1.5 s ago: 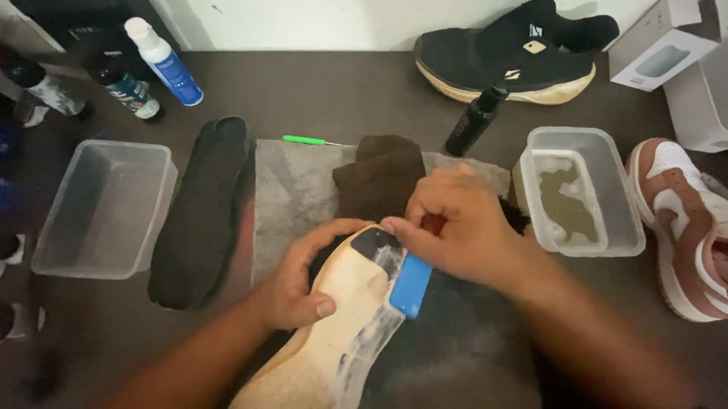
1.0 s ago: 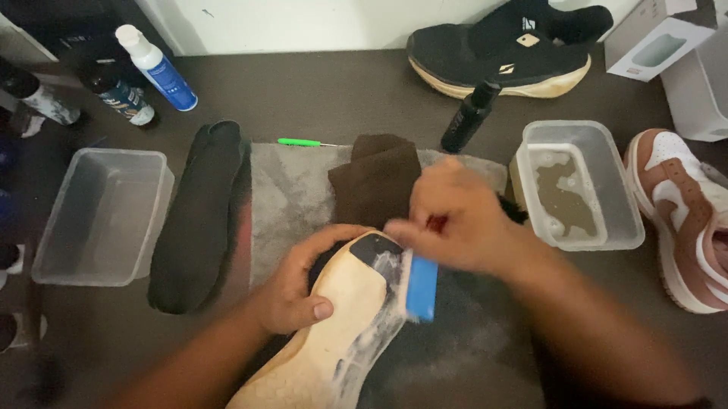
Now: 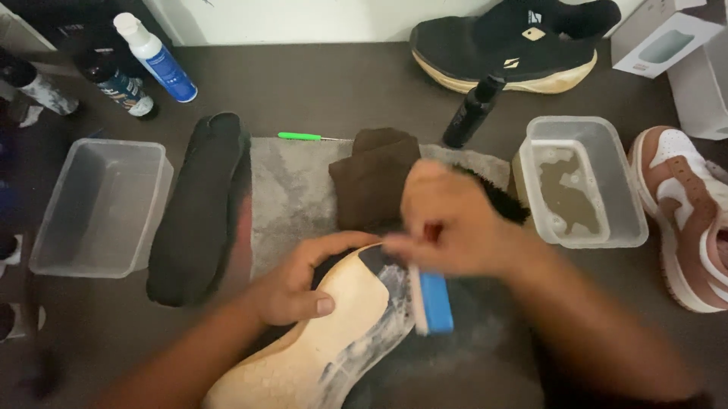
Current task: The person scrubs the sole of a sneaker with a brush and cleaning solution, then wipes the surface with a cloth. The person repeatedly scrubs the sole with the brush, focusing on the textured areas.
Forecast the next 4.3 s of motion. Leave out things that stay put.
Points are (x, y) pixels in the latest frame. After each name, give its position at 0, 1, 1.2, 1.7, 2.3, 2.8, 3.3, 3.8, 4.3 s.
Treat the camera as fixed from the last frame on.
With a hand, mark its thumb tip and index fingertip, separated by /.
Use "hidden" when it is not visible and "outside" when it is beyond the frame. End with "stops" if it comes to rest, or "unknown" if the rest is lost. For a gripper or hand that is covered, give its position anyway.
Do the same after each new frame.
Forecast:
black sneaker with cream sole: (315, 341) (319, 346) (318, 347) (317, 348) (322, 352) (323, 356) (319, 352) (320, 341) (324, 344)
blue scrub brush: (432, 299) (422, 247) (424, 318) (413, 286) (406, 298) (398, 264) (425, 339) (417, 291) (405, 253)
left hand: (337, 311)/(383, 240) (349, 320)/(393, 248) (343, 316)/(387, 248) (347, 317)/(393, 259) (354, 321)/(394, 256) (353, 322)/(391, 262) (352, 322)/(387, 258) (340, 309)/(383, 240) (352, 321)/(391, 250)
right hand: (380, 249)/(423, 246) (403, 178)/(437, 198) (378, 252)/(422, 269) (393, 211)/(433, 234) (383, 223)/(413, 232) (399, 189)/(438, 216) (378, 270)/(414, 281) (397, 221)/(432, 240) (410, 172)/(444, 212)

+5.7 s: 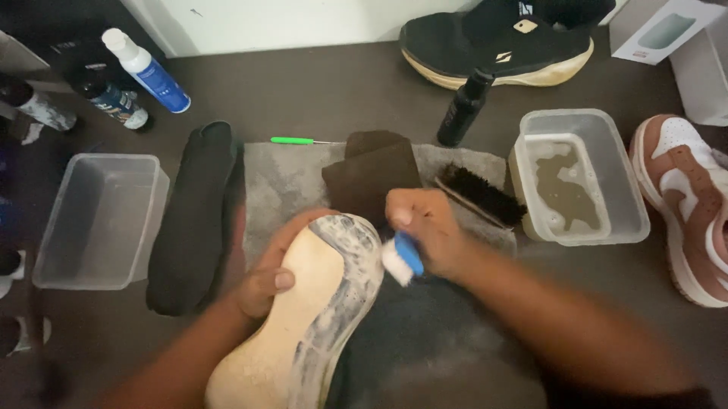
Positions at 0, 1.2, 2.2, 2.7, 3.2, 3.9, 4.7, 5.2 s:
black sneaker with cream sole: (298, 322) (293, 329) (293, 330) (292, 331) (294, 335) (290, 340) (292, 339) (289, 345)
blue scrub brush: (404, 256) (348, 351) (394, 267) (334, 387) (355, 348) (336, 397) (341, 387) (344, 401)
left hand: (292, 282)/(339, 207) (303, 275)/(344, 221) (296, 275)/(336, 220) (299, 276)/(335, 219) (304, 282)/(340, 224) (307, 284)/(344, 225) (308, 285)/(344, 225) (306, 291)/(347, 229)
right hand: (389, 207)/(406, 234) (355, 295)/(383, 294) (423, 199)/(439, 215) (359, 323)/(369, 311) (378, 278)/(390, 291) (346, 330)/(362, 317) (348, 323)/(355, 300) (337, 317)/(369, 325)

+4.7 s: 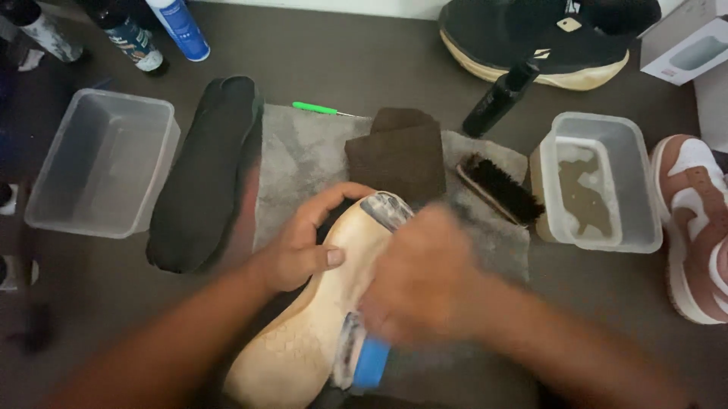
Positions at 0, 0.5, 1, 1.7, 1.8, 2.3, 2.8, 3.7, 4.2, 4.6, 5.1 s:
black sneaker with cream sole: (318, 307) (317, 313) (319, 312) (323, 316) (327, 315) (342, 318) (338, 324) stops
blue scrub brush: (370, 359) (367, 373) (398, 309) (406, 344) (425, 289) (450, 229) (427, 288) (411, 289) (425, 223) (426, 226) (413, 284)
left hand: (344, 254)/(377, 199) (345, 259)/(381, 204) (344, 260)/(385, 206) (353, 276)/(392, 206) (353, 277)/(395, 209) (360, 288)/(405, 222) (361, 292)/(402, 229) (369, 298)/(408, 235) (368, 293)/(414, 238) stops
right hand: (383, 296)/(386, 276) (366, 291)/(395, 302) (438, 198)/(451, 231) (399, 240)/(430, 259) (433, 196)/(456, 215) (447, 171)/(472, 196) (416, 208)/(450, 232) (404, 204)/(436, 226) (425, 168)/(450, 191) (427, 163)/(457, 193) (402, 199)/(440, 224)

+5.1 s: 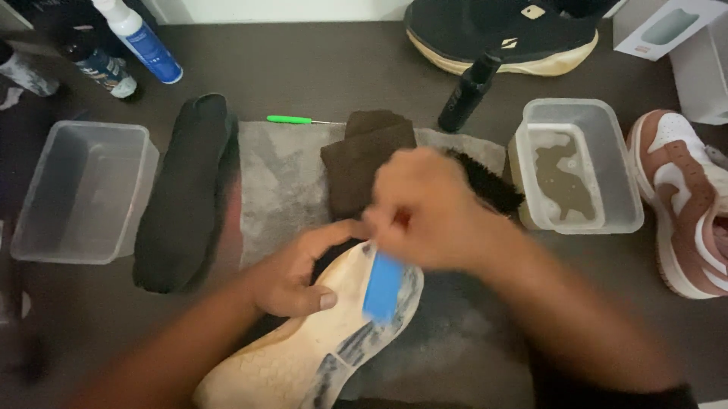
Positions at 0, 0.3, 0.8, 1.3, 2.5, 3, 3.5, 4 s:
black sneaker with cream sole: (313, 334) (312, 329) (308, 325) (303, 327) (290, 326) (291, 328) (285, 335) (281, 340)
blue scrub brush: (383, 285) (404, 237) (399, 279) (411, 258) (407, 279) (376, 325) (343, 370) (332, 374)
left hand: (342, 303)/(386, 241) (331, 300)/(381, 235) (324, 296)/(372, 233) (323, 296)/(374, 230) (313, 277)/(363, 228) (320, 280)/(364, 228) (330, 284)/(365, 229) (338, 283)/(365, 232)
right hand: (367, 202)/(406, 223) (390, 176)/(417, 193) (370, 200)/(401, 217) (388, 196)/(420, 214) (411, 218)/(445, 231) (388, 251)/(409, 270) (331, 310)/(363, 295) (332, 295)/(363, 300)

